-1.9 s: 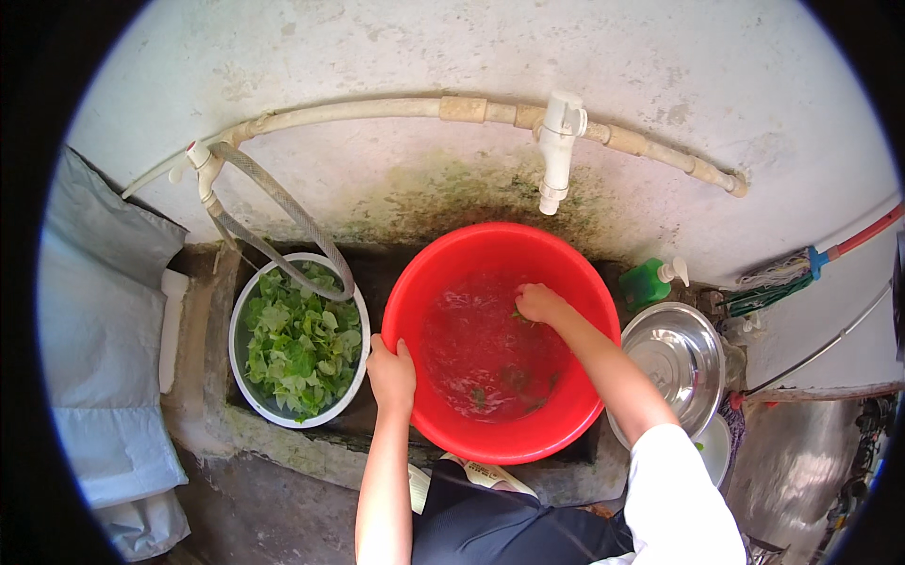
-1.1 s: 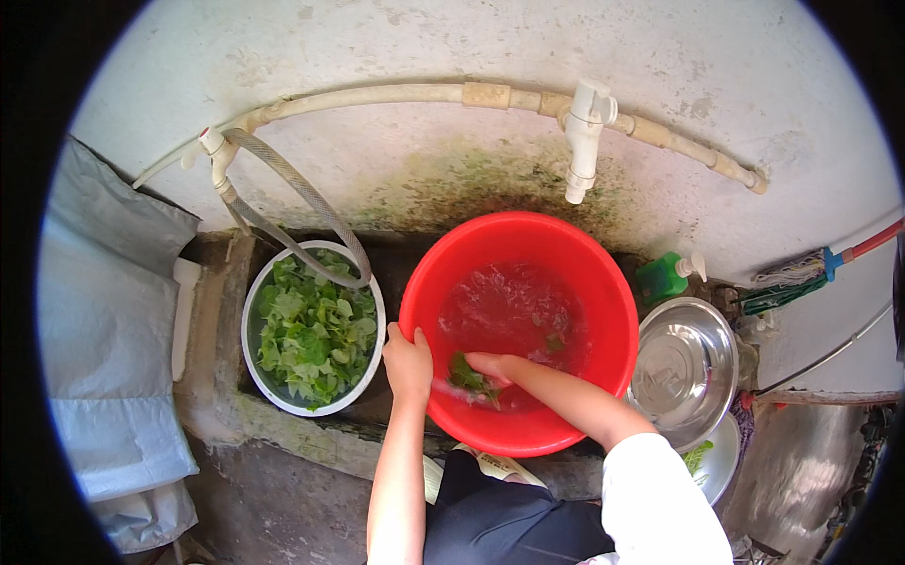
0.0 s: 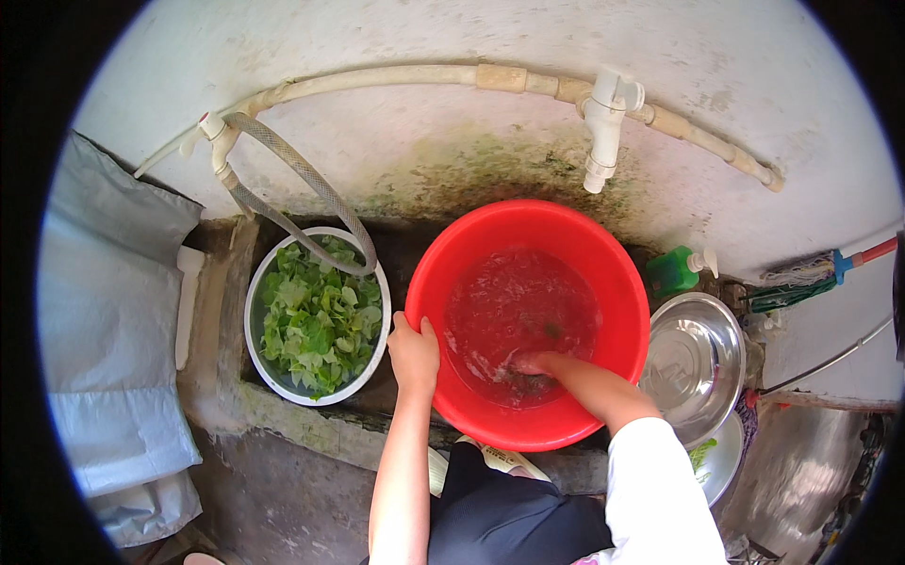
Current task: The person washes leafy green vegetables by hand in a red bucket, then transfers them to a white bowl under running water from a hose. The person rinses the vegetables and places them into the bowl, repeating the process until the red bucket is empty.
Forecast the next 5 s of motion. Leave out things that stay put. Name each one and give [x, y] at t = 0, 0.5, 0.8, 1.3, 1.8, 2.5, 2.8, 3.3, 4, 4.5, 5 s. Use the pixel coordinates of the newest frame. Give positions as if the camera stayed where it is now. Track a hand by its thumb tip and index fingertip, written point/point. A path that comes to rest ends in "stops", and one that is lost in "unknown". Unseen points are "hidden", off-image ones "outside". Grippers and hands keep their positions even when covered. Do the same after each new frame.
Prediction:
handful of green leaves: [515, 363] [483, 359] [433, 308] hidden hidden hidden hidden hidden hidden hidden hidden
handful of green leaves: hidden hidden hidden hidden hidden [463, 322] [462, 340] [460, 373] [472, 393] [466, 399] [536, 352]
right hand: [488, 372]/[486, 371] [454, 336]/[461, 352] [400, 296]/[408, 290] [220, 346]/[224, 321] [223, 280]/[218, 304] [454, 306]/[460, 295] [448, 359]/[458, 358] [434, 361]/[441, 374] [474, 387]/[481, 391] [436, 379]/[447, 396] [503, 322]/[506, 339]

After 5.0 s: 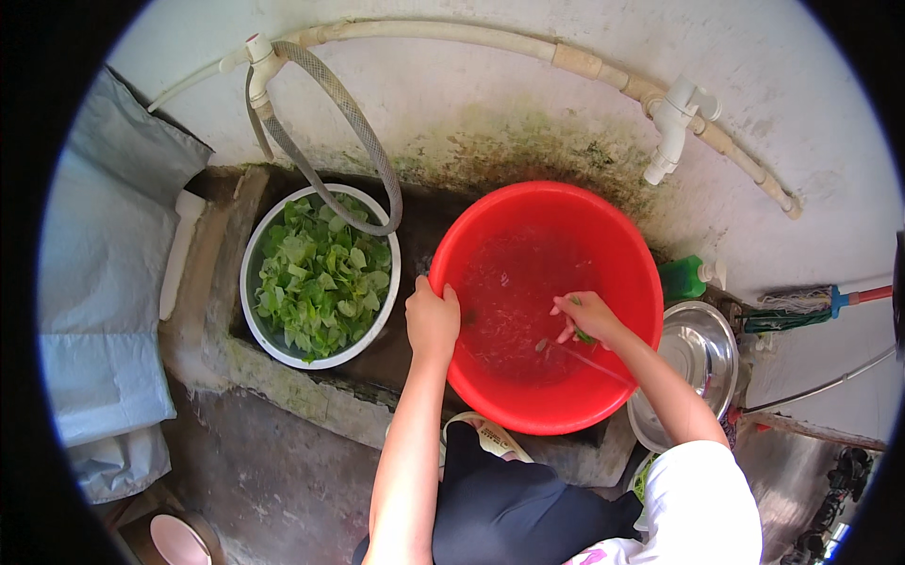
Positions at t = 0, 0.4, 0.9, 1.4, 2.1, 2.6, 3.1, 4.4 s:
handful of green leaves: [584, 333] [524, 304] [516, 307] [506, 311] [497, 318] [412, 270] hidden hidden
left hand: [447, 285]/[433, 288] [445, 285]/[432, 289] [438, 290]/[427, 295] [443, 288]/[429, 290] [491, 333]/[496, 298] [406, 285]/[410, 267] [295, 314]/[250, 283] outside
right hand: [557, 296]/[556, 314] [514, 301]/[521, 303] [461, 276]/[460, 285] [498, 268]/[489, 283] [499, 287]/[466, 293] [521, 270]/[475, 282] [598, 266]/[586, 259] [535, 301]/[527, 295]

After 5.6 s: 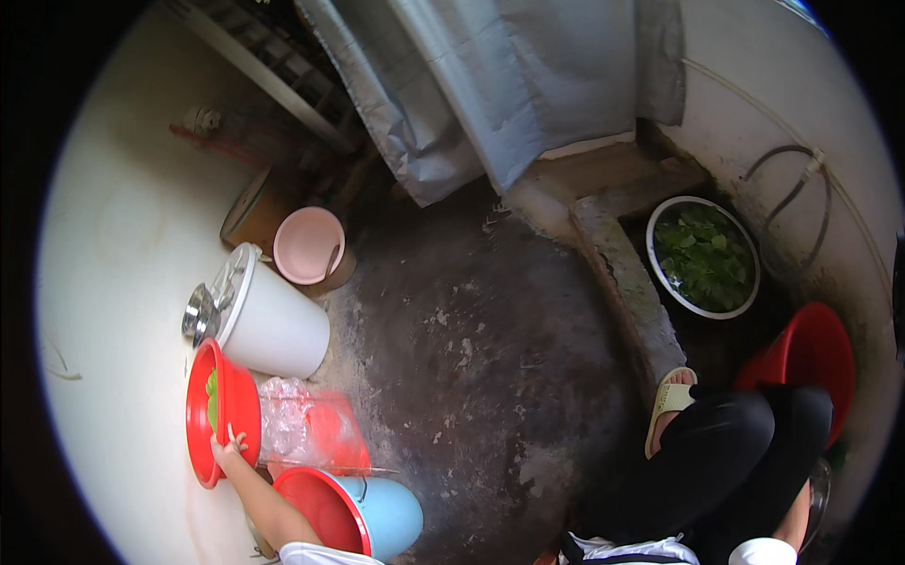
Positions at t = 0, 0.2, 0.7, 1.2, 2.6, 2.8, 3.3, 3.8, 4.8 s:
red basin of lettuce: [222, 412] [220, 408] [273, 330] [507, 318] [574, 372] [572, 374] [611, 348] stops
small lettuce stalk: hidden hidden hidden hidden hidden hidden [574, 386] [763, 251] [818, 365]
left hand: [207, 434]/[236, 448] [207, 441]/[230, 447] [249, 379]/[259, 372] [468, 361]/[478, 356] [541, 423]/[539, 423] [542, 412]/[540, 414] [539, 382]/[532, 380] [749, 246]/[749, 232] [826, 355]/[830, 346]
right hand: [682, 339]/[678, 332] [695, 349]/[691, 342] [754, 377]/[752, 371] [818, 423]/[816, 418] [842, 415]/[840, 423] [853, 387]/[857, 377] [861, 376]/[866, 350] [830, 338]/[830, 319] [830, 384]/[829, 379]

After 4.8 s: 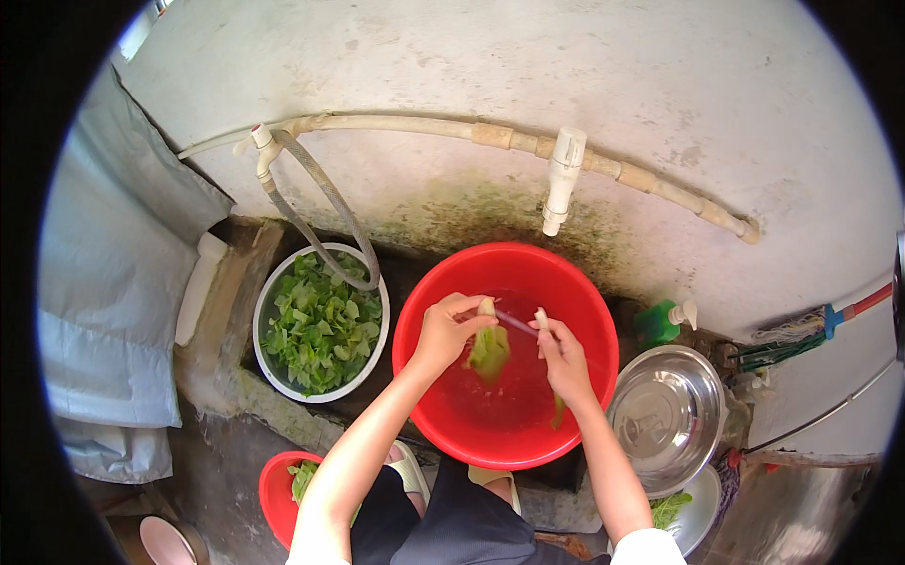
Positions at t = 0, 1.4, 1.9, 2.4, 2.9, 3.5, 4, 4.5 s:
small lettuce stalk: [488, 346] [435, 351] [499, 377] [501, 358] [491, 364] [485, 365] [477, 368] [491, 345]
lettuce leaf: [556, 395] [549, 390] [522, 392] [542, 385] [529, 391] [543, 394] [557, 394] [562, 391]
left hand: [492, 321]/[493, 301] [479, 341]/[478, 333] [514, 337]/[513, 329] [504, 333]/[503, 336] [502, 336]/[507, 332] [499, 334]/[493, 344] [497, 343]/[494, 348] [490, 343]/[483, 347]
right hand: [539, 336]/[534, 327] [521, 360]/[522, 353] [511, 349]/[514, 343] [507, 347]/[513, 342] [503, 348]/[505, 340] [507, 345]/[508, 340] [513, 348]/[511, 341] [518, 349]/[521, 345]

